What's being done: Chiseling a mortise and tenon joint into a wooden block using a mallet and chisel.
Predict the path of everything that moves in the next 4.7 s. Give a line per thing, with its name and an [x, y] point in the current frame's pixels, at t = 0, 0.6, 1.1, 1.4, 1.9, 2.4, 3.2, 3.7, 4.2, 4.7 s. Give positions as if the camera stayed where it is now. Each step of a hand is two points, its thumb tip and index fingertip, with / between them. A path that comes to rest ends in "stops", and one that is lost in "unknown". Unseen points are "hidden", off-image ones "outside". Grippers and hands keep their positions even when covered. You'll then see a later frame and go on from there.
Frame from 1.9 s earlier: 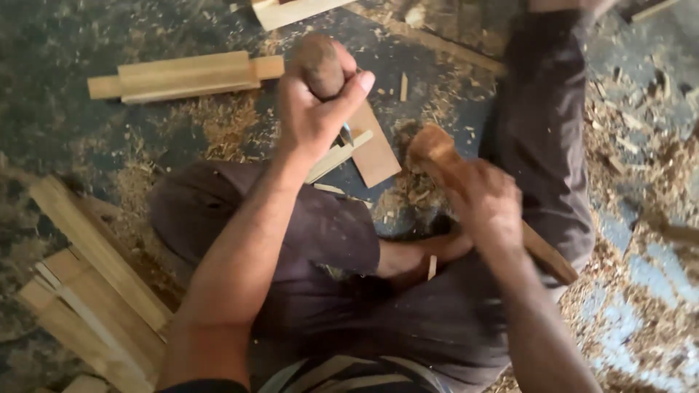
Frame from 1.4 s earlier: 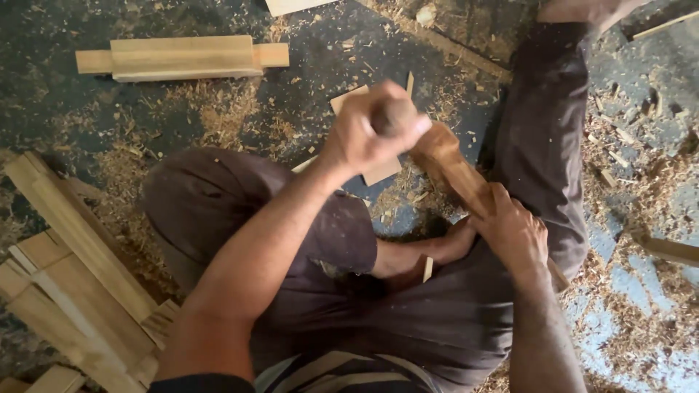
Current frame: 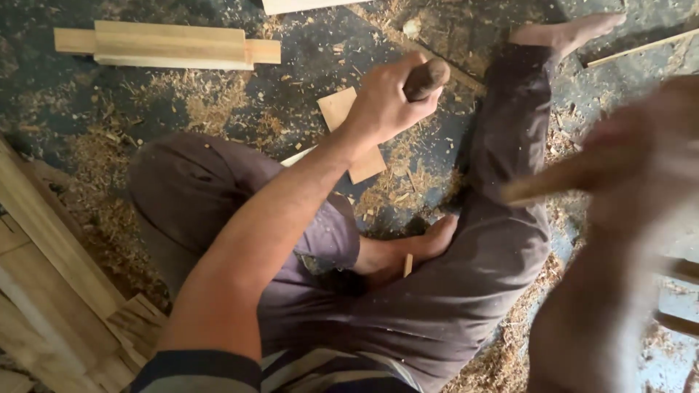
dark-handled chisel: [413, 90] [421, 94] [415, 94] [366, 86] [380, 115] [362, 105] [378, 102] [364, 108] [402, 100] [393, 95]
wooden mallet: [623, 153] [612, 125] [622, 137] [468, 142] [492, 147] [528, 136] outside [453, 127] [595, 123] [458, 113]
left hand: [438, 92]/[428, 82] [440, 101]/[434, 84] [436, 103]/[428, 89] [395, 83]/[378, 89] [406, 116]/[394, 114] [391, 97]/[376, 98] [404, 109]/[389, 109] [384, 105]/[372, 109] [428, 107]/[416, 97] [411, 96]/[402, 97]
right hand: [536, 156]/[561, 131] [558, 118]/[569, 115] [546, 136]/[546, 145] [452, 198]/[492, 150] [455, 208]/[484, 168] [466, 210]/[491, 182] [561, 159]/[615, 103] [448, 192]/[490, 137] [506, 191]/[522, 182] [457, 177]/[488, 129]

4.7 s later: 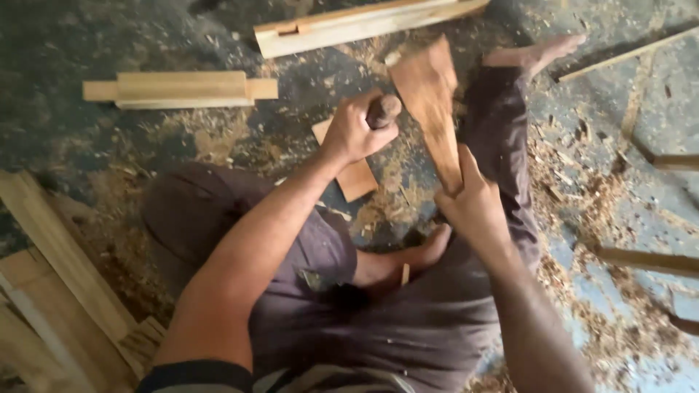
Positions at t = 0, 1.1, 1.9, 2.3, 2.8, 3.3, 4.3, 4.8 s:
dark-handled chisel: [378, 116] [356, 133] [294, 124] [286, 133] [361, 74] [391, 83] [397, 102] [398, 104]
wooden mallet: [437, 129] [630, 204] [424, 189] [422, 189] [433, 186] [624, 147] [500, 92] [472, 104]
left hand: [394, 116]/[386, 117] [380, 134]/[367, 131] [352, 144]/[350, 128] [330, 145]/[330, 133] [395, 84]/[374, 84] [423, 96]/[417, 83] [421, 103]/[413, 90] [416, 106]/[411, 98]
right hand: [441, 186]/[465, 141] [510, 184]/[532, 150] [425, 217]/[439, 190] [427, 208]/[439, 182] [437, 215]/[451, 189] [579, 158]/[580, 161] [498, 145]/[526, 115] [481, 151]/[507, 120]

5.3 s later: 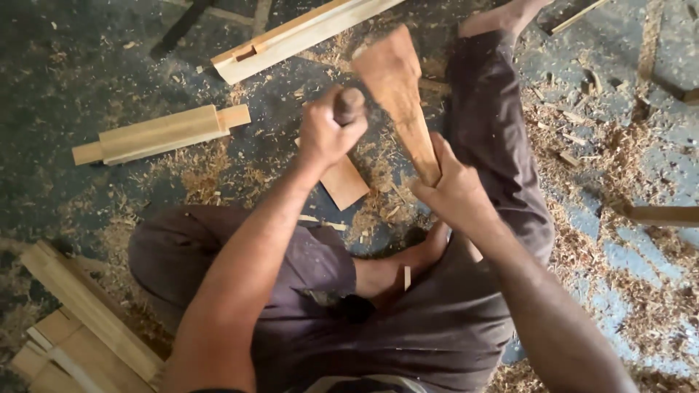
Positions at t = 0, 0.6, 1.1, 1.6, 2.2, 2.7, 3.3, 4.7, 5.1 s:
dark-handled chisel: [345, 110] [266, 166] [258, 171] [276, 178] [304, 117] [301, 118] [328, 140] [355, 94] [384, 96]
wooden mallet: [410, 126] [438, 177] [438, 177] [438, 177] [431, 158] [442, 106] [410, 123] [466, 146] [539, 102]
pale tenoned wooden block: hidden [309, 136] [324, 147] [310, 197] [307, 180] stops
small flat reddish board: [337, 177] [351, 164] [350, 166] [347, 171] [338, 172] stops
left hand: [362, 110]/[352, 109] [310, 160]/[300, 144] [314, 168]/[312, 157] [325, 180]/[323, 169] [331, 104]/[318, 105] [330, 104]/[315, 112] [348, 137]/[335, 137] [388, 82]/[373, 66] [409, 103]/[393, 83]
right hand: [418, 179]/[438, 130] [344, 212]/[362, 173] [359, 198]/[364, 179] [353, 212]/[359, 179] [432, 194]/[454, 154] [434, 183]/[452, 138] [397, 188]/[403, 132] [433, 219]/[445, 191] [505, 140]/[506, 136]

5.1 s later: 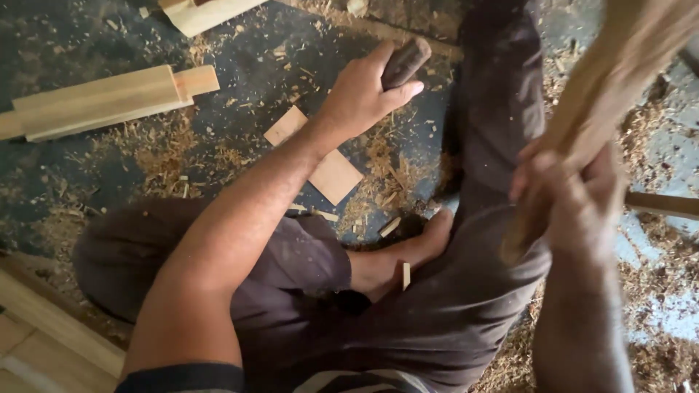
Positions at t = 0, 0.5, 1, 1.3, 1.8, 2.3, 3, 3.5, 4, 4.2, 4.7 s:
dark-handled chisel: [391, 79] [394, 81] [398, 86] [391, 85] [315, 105] [318, 140] hidden hidden [343, 86] [363, 77] [384, 88]
wooden mallet: [590, 109] [515, 104] [513, 101] [504, 101] [475, 121] [433, 129] [373, 146] [360, 159] [459, 147] [485, 139] [459, 111]
left hand: [422, 89]/[402, 62] [421, 92]/[402, 68] [417, 96]/[403, 72] [409, 91]/[397, 68] [346, 93]/[321, 109] [342, 134]/[333, 130] [322, 130]/[313, 125] [333, 129]/[322, 127] [378, 59]/[355, 45] [401, 71]/[386, 51] [408, 94]/[393, 74]
right hand: [543, 154]/[539, 143] [481, 147]/[539, 84] [469, 155]/[516, 100] [458, 156]/[491, 111] [452, 191]/[490, 125] [425, 202]/[460, 147] [415, 222]/[469, 139] [412, 198]/[422, 130] [440, 208]/[466, 153] [465, 201]/[489, 152] [465, 170]/[501, 118]

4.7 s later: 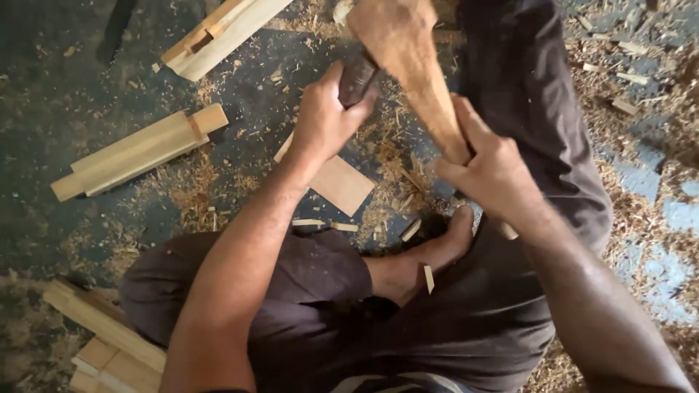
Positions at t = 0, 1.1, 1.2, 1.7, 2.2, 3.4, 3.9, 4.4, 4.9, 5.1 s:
dark-handled chisel: [349, 93] [300, 146] [320, 156] [305, 150] [286, 143] [377, 149] stops
wooden mallet: [429, 98] [481, 93] [453, 113] [357, 159] [430, 151] [444, 149] stops
pale tenoned wooden block: [296, 193] [296, 193] [296, 193] [296, 193] [296, 193] [282, 147] [264, 144] [285, 189] [307, 161] [309, 162]
small flat reddish board: [330, 176] [330, 176] [330, 176] [330, 176] [330, 176] [357, 192] [360, 174] [360, 174] [347, 159] [341, 154]
left hand: [373, 93]/[355, 78] [332, 142]/[319, 144] [340, 159]/[329, 158] [312, 148]/[302, 127] [307, 129]/[301, 133] [254, 111]/[227, 74] [175, 109]/[138, 98] [337, 214]/[348, 165] [300, 172]/[294, 160] [303, 173]/[296, 164]
right hand: [442, 156]/[469, 96] [422, 196]/[443, 150] [410, 201]/[433, 148] [399, 212]/[414, 144] [383, 202]/[403, 137] [352, 216]/[357, 170] [361, 193]/[349, 186] [372, 201]/[360, 192] [358, 196]/[364, 167] [360, 188]/[358, 168]

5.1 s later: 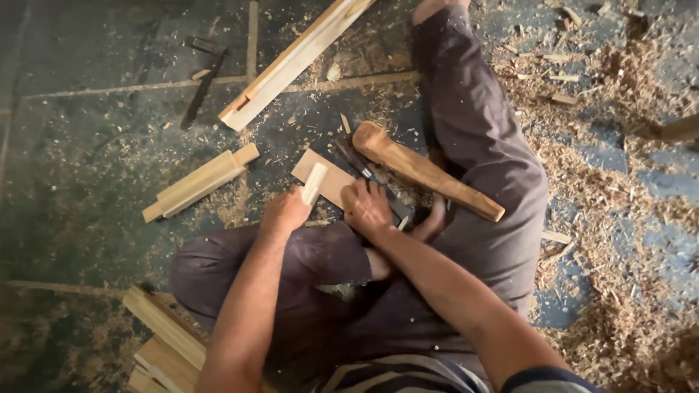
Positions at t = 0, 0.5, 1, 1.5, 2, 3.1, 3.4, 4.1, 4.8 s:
dark-handled chisel: [367, 172] [367, 172] [367, 172] [351, 167] [325, 167] [232, 170] [236, 169] [274, 171] [288, 143]
wooden mallet: [421, 170] [421, 170] [421, 170] [421, 170] [421, 170] [394, 145] [367, 82] [323, 132] [340, 106]
small flat reddish board: [329, 180] [315, 189] stops
left hand: [302, 201]/[297, 194] [292, 202]/[290, 198] [293, 193]/[292, 194] [298, 199]/[291, 195] [278, 156]/[279, 169] [224, 138]/[228, 147] [235, 140]/[238, 149] [283, 158]/[276, 156] [299, 135]/[289, 129]
right hand: [351, 210]/[348, 193] [371, 198]/[374, 174] [317, 240]/[321, 230] [356, 199]/[356, 186] [338, 202]/[340, 196] [391, 195]/[407, 144] [362, 172]/[373, 128] [334, 198]/[319, 138] [351, 152]/[335, 97]

